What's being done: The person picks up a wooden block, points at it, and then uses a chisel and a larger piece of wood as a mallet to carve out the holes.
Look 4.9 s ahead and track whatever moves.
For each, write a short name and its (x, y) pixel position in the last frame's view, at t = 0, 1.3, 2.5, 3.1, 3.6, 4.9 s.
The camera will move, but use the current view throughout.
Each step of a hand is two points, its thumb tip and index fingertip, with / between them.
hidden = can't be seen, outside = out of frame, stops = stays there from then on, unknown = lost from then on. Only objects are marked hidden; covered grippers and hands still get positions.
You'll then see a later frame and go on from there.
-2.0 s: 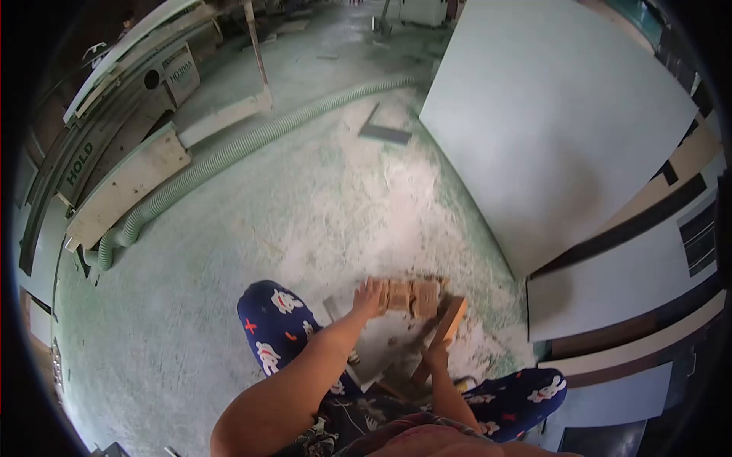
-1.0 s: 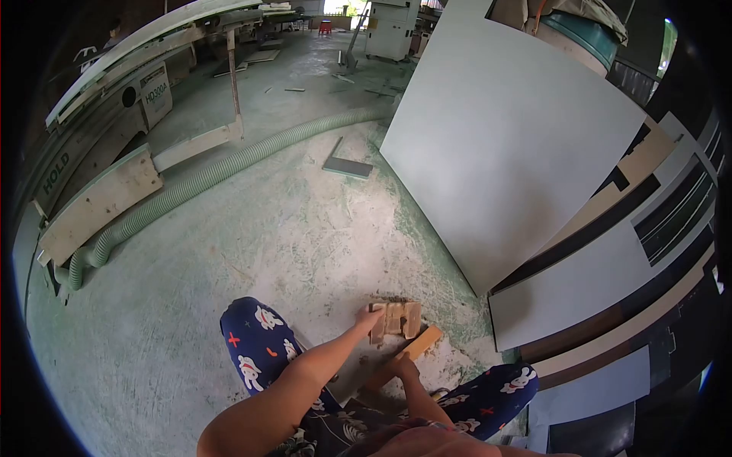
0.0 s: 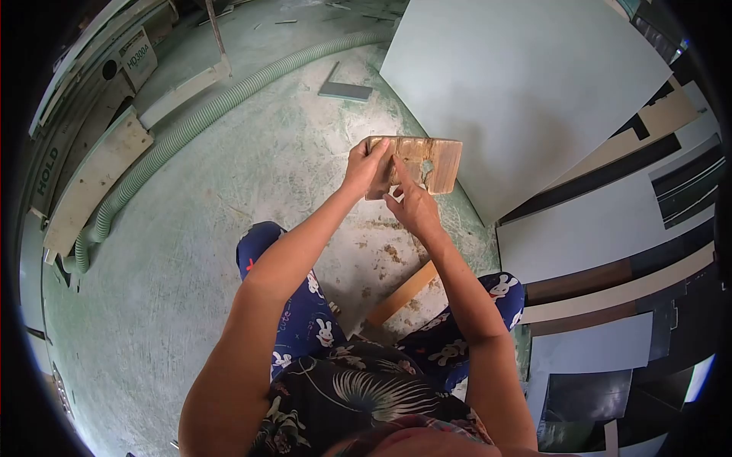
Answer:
carved wooden block: (414, 165) (413, 155) (431, 176) (408, 153) (428, 184) (415, 204)
left hand: (384, 137)/(386, 145) (378, 137)/(382, 142) (410, 162)/(409, 161) (378, 135)/(380, 141) (419, 170)/(414, 168) (419, 186)/(413, 180)
right hand: (387, 198)/(400, 155) (402, 178)/(396, 187) (410, 187)/(409, 202) (404, 195)/(413, 192) (424, 190)/(434, 161) (423, 193)/(426, 180)

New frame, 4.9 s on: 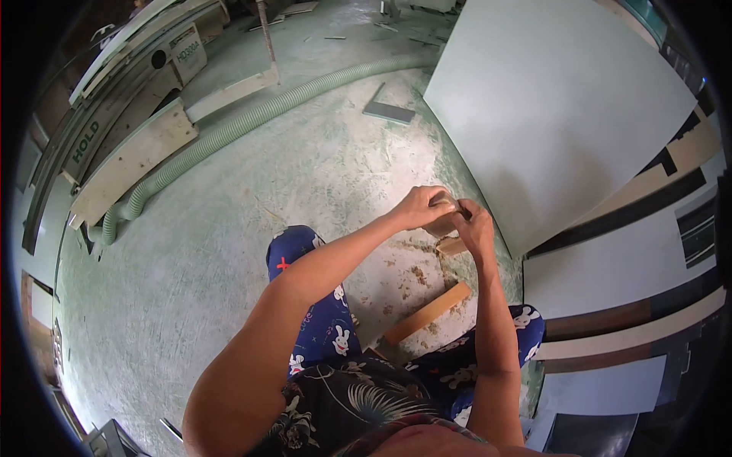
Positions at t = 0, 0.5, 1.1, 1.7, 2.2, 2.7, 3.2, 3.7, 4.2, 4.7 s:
carved wooden block: (446, 226) (443, 227) (437, 234) (445, 211) (431, 210) (432, 210) (429, 230) (391, 238) (384, 259) (373, 258)
left hand: (451, 208)/(446, 203) (449, 210)/(446, 203) (446, 217)/(441, 205) (441, 207)/(411, 179) (437, 207)/(422, 191) (428, 191)/(429, 192) (423, 196)/(406, 177) (391, 231)/(388, 220) (365, 250)/(362, 252) (359, 249)/(357, 251)
right hand: (454, 215)/(458, 204) (458, 214)/(456, 205) (447, 224)/(453, 220) (466, 208)/(466, 207) (448, 214)/(449, 207) (454, 213)/(454, 205) (448, 223)/(448, 220) (426, 237)/(430, 223) (433, 275)/(436, 265) (422, 309)/(424, 298)

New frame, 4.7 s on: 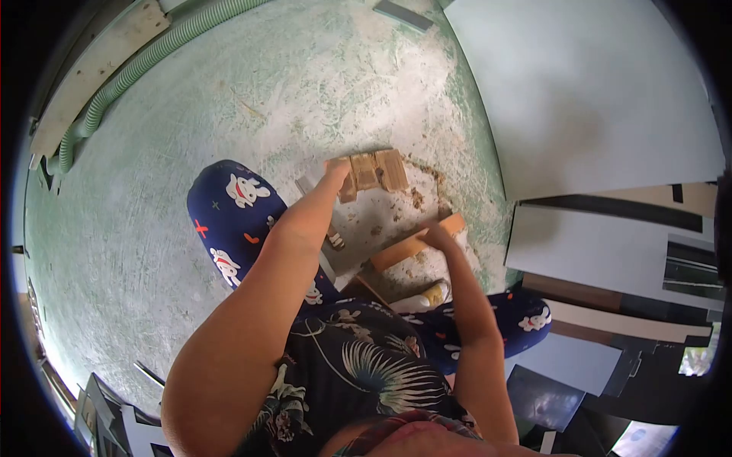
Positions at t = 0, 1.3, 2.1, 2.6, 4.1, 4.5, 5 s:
carved wooden block: (366, 171) (382, 190) stops
long wooden beam: (417, 242) (418, 240) (419, 241) (440, 225) (466, 211) (431, 219) (419, 231)
wooden-handled chisel: (332, 233) (329, 218) (357, 227) (346, 229) (388, 146) (375, 143) (381, 156)
left hand: (350, 159)/(346, 159) (326, 233)/(324, 230) (359, 212)/(361, 211) (350, 227)/(352, 222) (386, 144)/(377, 138) (370, 143)/(362, 128) (376, 159)/(369, 144)
right hand: (414, 238)/(417, 226) (408, 237)/(442, 222) (409, 238)/(442, 225) (444, 216)/(441, 206) (459, 203)/(456, 196) (421, 213)/(428, 205) (408, 229)/(417, 221)

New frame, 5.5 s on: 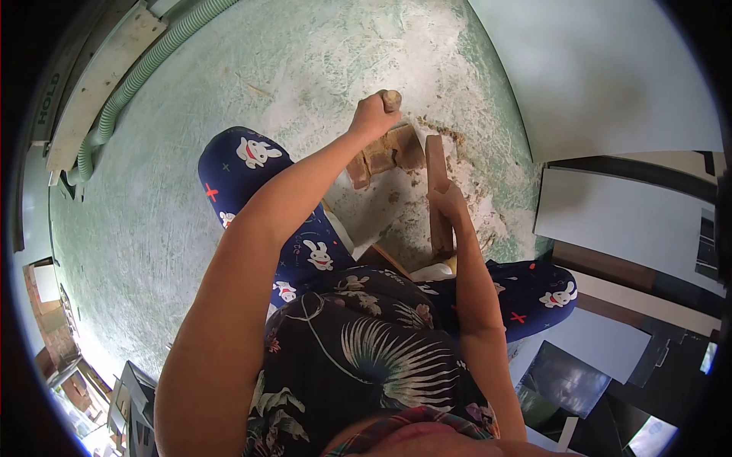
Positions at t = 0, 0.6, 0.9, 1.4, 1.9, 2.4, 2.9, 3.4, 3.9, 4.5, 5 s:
long wooden beam: (439, 194) (442, 179) (442, 174) (442, 170) (432, 150) (429, 162) stops
left hand: (401, 112)/(389, 103) (407, 123)/(399, 110) (406, 124)/(399, 111) (405, 124)/(400, 110) (403, 120)/(401, 113) (406, 121)/(404, 117) (401, 122)/(399, 114) (398, 122)/(399, 112) (407, 121)/(401, 111) (400, 126)/(400, 113) (402, 127)/(400, 114)
right hand: (429, 193)/(439, 183) (433, 178)/(443, 165) (433, 174)/(444, 159) (432, 171)/(444, 154) (425, 167)/(442, 132) (421, 174)/(437, 138) (419, 175)/(431, 141) stops

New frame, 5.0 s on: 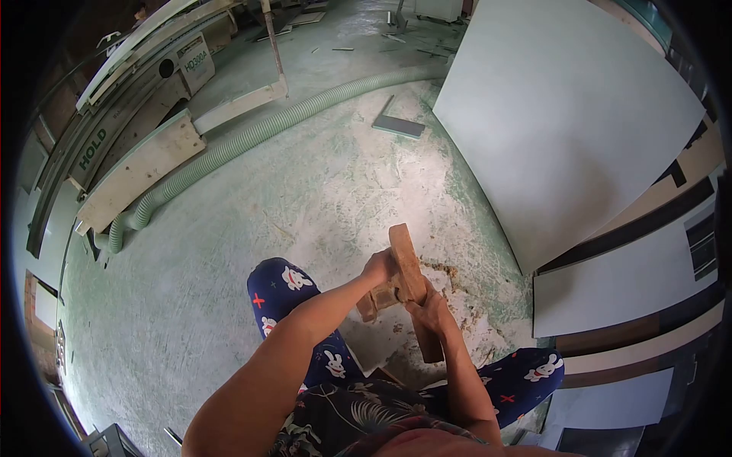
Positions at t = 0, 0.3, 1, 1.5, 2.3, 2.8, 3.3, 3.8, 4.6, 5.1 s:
long wooden beam: (416, 294) (416, 293) (418, 293) (417, 295) (422, 300) (438, 290) (433, 286) (434, 275) (430, 283) (424, 291)
wooden-handled chisel: (392, 263) (392, 263) (392, 264) (393, 263) (397, 265) (397, 248) (403, 253) stops
right hand: (408, 304)/(419, 275) (408, 304)/(420, 276) (409, 301)/(420, 293) (411, 301)/(425, 290) (417, 302)/(430, 293) (433, 292)/(441, 289) (429, 293)/(437, 287) (426, 290)/(441, 274) (427, 293)/(440, 276) (420, 299)/(435, 280)

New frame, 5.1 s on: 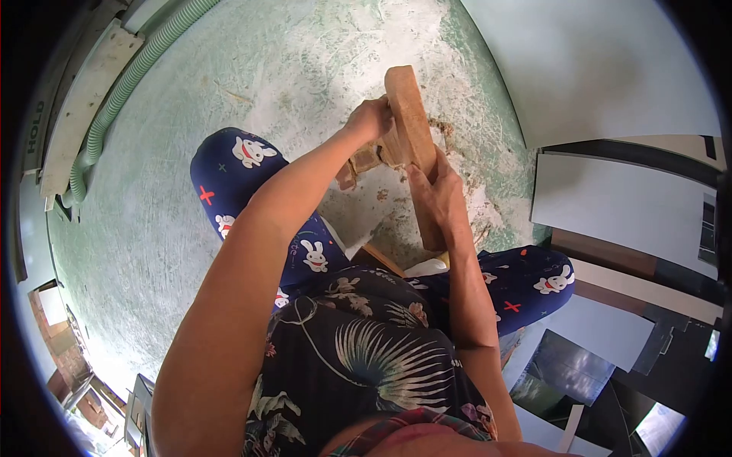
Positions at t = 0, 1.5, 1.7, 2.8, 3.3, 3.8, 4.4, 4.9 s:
long wooden beam: (420, 158) (431, 151) (429, 150) (425, 145) (430, 146) (412, 161) (415, 154) (427, 145)
left hand: (396, 115)/(389, 103) (385, 115)/(373, 102) (385, 118)/(373, 103) (382, 126)/(376, 112) (386, 123)/(376, 110) (387, 122)/(380, 110) stops

